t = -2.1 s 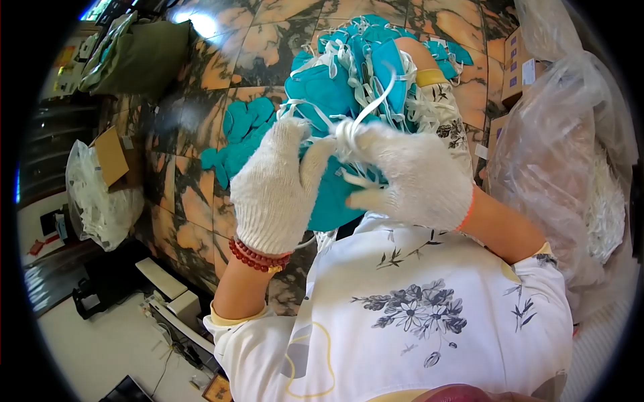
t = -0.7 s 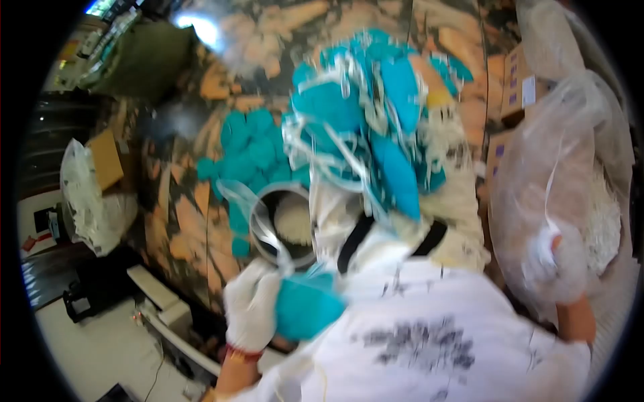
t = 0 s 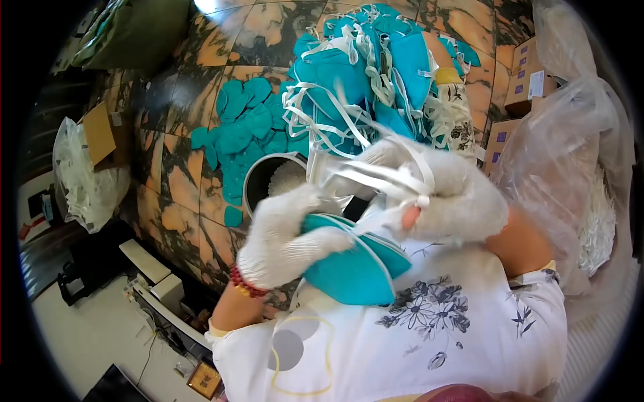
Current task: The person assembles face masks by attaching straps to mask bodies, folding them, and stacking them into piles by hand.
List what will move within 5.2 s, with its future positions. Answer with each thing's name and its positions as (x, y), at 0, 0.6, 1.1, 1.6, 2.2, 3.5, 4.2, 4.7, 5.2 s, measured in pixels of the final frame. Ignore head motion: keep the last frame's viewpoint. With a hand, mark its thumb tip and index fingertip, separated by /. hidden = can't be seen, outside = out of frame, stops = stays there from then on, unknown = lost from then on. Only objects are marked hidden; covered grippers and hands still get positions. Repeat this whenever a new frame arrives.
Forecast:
stack of teal face masks: (352, 265) (226, 194) (251, 117) hidden hidden hidden hidden hidden hidden
bunch of white elastic straps: (387, 183) (573, 196) hidden hidden hidden hidden hidden hidden hidden
stack of teal face masks: (400, 148) (400, 148) (400, 148) (400, 148) (407, 129) (439, 242) (423, 59) (427, 41) (500, 22)
bunch of white elastic straps: hidden hidden hidden hidden hidden (413, 185) (410, 149) (425, 153) (432, 105)
left hand: (344, 238)/(332, 215) (196, 174)/(201, 175) (206, 129)/(194, 129) (330, 156)/(341, 136) (350, 187)/(357, 177) (285, 60)/(273, 46) (341, 50)/(348, 32) (423, 72)/(405, 44) (393, 144)/(396, 159)
right hand: (396, 223)/(378, 200) (590, 186)/(573, 177) (624, 217)/(625, 215) (621, 165)/(624, 158) (437, 151)/(440, 135) (462, 240)/(469, 230) (470, 96)/(478, 46) (441, 81)/(435, 42) (526, 45)/(517, 53)

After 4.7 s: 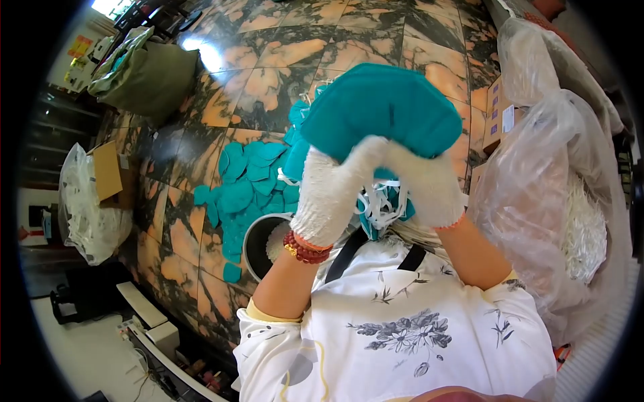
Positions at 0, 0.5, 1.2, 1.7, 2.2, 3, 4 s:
stack of teal face masks: (382, 113) (439, 81) (506, 82) (511, 167) (413, 272) (410, 297) (520, 212)
bunch of white elastic straps: (380, 201) (385, 165) (415, 174) (411, 236) (379, 241) hidden hidden
left hand: (372, 141)/(363, 120) (359, 198)/(365, 210) (373, 203)/(380, 212) (364, 261)/(360, 263) (361, 249)/(364, 241) (373, 252)/(384, 269) (254, 277)/(256, 276)
right hand: (384, 146)/(385, 114) (455, 96)/(451, 105) (511, 109)/(498, 93) (481, 173)/(460, 156) (401, 269)/(397, 250) (385, 307)/(376, 291) (520, 203)/(508, 185)

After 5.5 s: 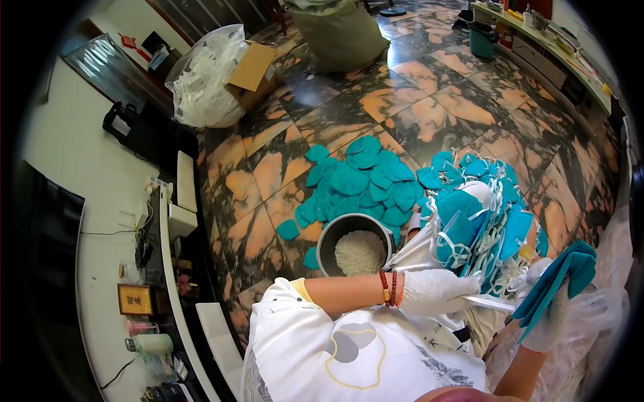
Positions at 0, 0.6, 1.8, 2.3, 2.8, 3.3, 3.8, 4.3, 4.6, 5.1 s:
stack of teal face masks: (558, 281) (545, 296) (512, 290) (470, 269) (472, 238) (459, 305) (459, 306) (428, 352) (423, 355) (435, 308)
bunch of white elastic straps: (490, 303) (486, 313) hidden hidden (491, 272) (479, 269) (492, 289) (481, 357) (488, 376) (491, 291)
left hand: (467, 307)/(470, 305) (459, 313)/(454, 318) (366, 249)/(368, 235) (458, 270)/(471, 239) (465, 231)/(469, 226) (472, 297)/(499, 251) (466, 303)/(471, 275) (435, 351)/(426, 331) (424, 355)/(411, 340) (440, 301)/(445, 283)
right hand: (562, 278)/(554, 267) (544, 298)/(530, 283) (514, 294)/(522, 280) (470, 274)/(473, 253) (527, 263)/(546, 242) (485, 291)/(482, 276) (507, 302)/(503, 300) (495, 373)/(488, 381) (498, 391)/(494, 397) (506, 316)/(514, 304)

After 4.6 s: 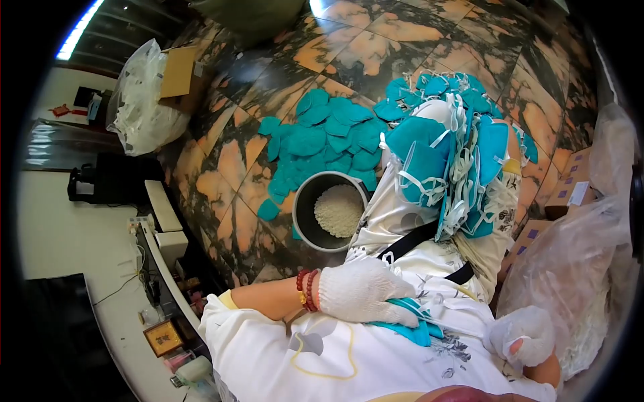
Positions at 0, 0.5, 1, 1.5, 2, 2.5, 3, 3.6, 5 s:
stack of teal face masks: (411, 322) (407, 264) (410, 254) (391, 271) (393, 268) (391, 314) (387, 275) (396, 298) (416, 237)
bunch of white elastic straps: (493, 332) (473, 233) (456, 219) (515, 277) (441, 239) (460, 303) (471, 218) (446, 261) (472, 213)
left hand: (410, 324)/(394, 307) (418, 254)/(418, 230) (428, 249)/(420, 216) (409, 257)/(399, 244) (417, 261)/(413, 232) (414, 302)/(406, 282) (400, 261)/(397, 240) (406, 256)/(400, 242) (435, 223)/(426, 187)
right hand: (507, 351)/(505, 355) (500, 260)/(507, 245) (459, 237)/(460, 227) (530, 280)/(518, 282) (443, 265)/(446, 245) (463, 321)/(458, 310) (477, 235)/(465, 222) (484, 237)/(467, 235) (469, 220)/(476, 188)

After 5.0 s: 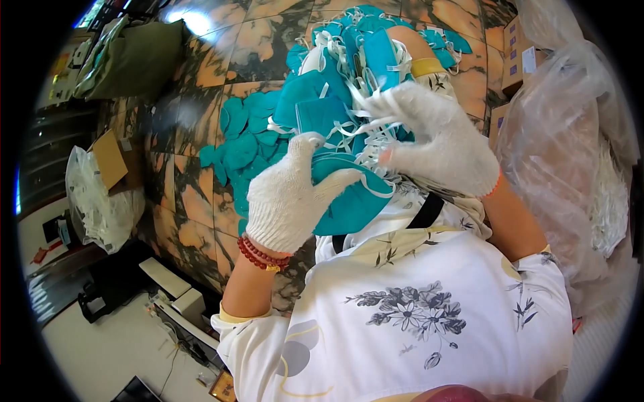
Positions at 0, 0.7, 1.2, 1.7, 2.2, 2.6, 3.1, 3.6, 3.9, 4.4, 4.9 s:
stack of teal face masks: (350, 196) (369, 255) (283, 267) (322, 243) (325, 234) (360, 252) (303, 207) (238, 136) hidden hidden hidden
bunch of white elastic straps: (377, 146) (373, 222) (554, 235) (370, 213) (341, 168) (329, 193) (529, 166) hidden hidden hidden hidden
left hand: (349, 176)/(320, 146) (360, 220)/(348, 208) (274, 238)/(278, 248) (285, 208)/(293, 200) (284, 195)/(293, 188) (309, 202)/(324, 195) (259, 205)/(259, 199) (207, 150)/(196, 157) (236, 135)/(237, 138) (258, 109)/(255, 111) (319, 121)/(300, 119)
right hand: (377, 156)/(368, 115) (419, 246)/(395, 243) (560, 243)/(541, 224) (372, 223)/(354, 178) (324, 151)/(321, 159) (336, 201)/(330, 204) (555, 120)/(541, 141) (625, 160)/(628, 152) (622, 164)/(621, 160) unknown

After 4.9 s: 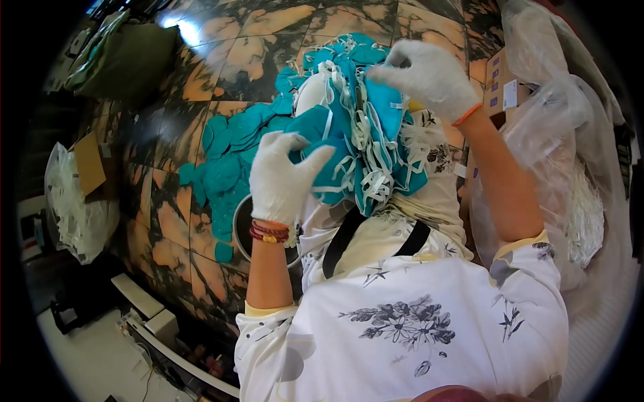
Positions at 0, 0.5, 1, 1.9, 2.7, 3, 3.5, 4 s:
stack of teal face masks: (385, 106) (423, 84) (460, 247) (384, 266) (387, 143) (399, 137) (370, 101) (433, 69)
left hand: (323, 151)/(302, 147) (308, 187)/(302, 185) (326, 222)/(318, 213) (298, 205)/(296, 196) (309, 115)/(331, 91) (343, 122)/(358, 88) (327, 85)/(314, 68) (380, 121)/(394, 119)
right hand: (379, 74)/(399, 65) (459, 99)/(461, 79) (499, 230)/(491, 209) (425, 258)/(418, 236) (441, 126)/(429, 118) (436, 105)/(431, 98) (430, 109)/(417, 92) (431, 101)/(425, 95)

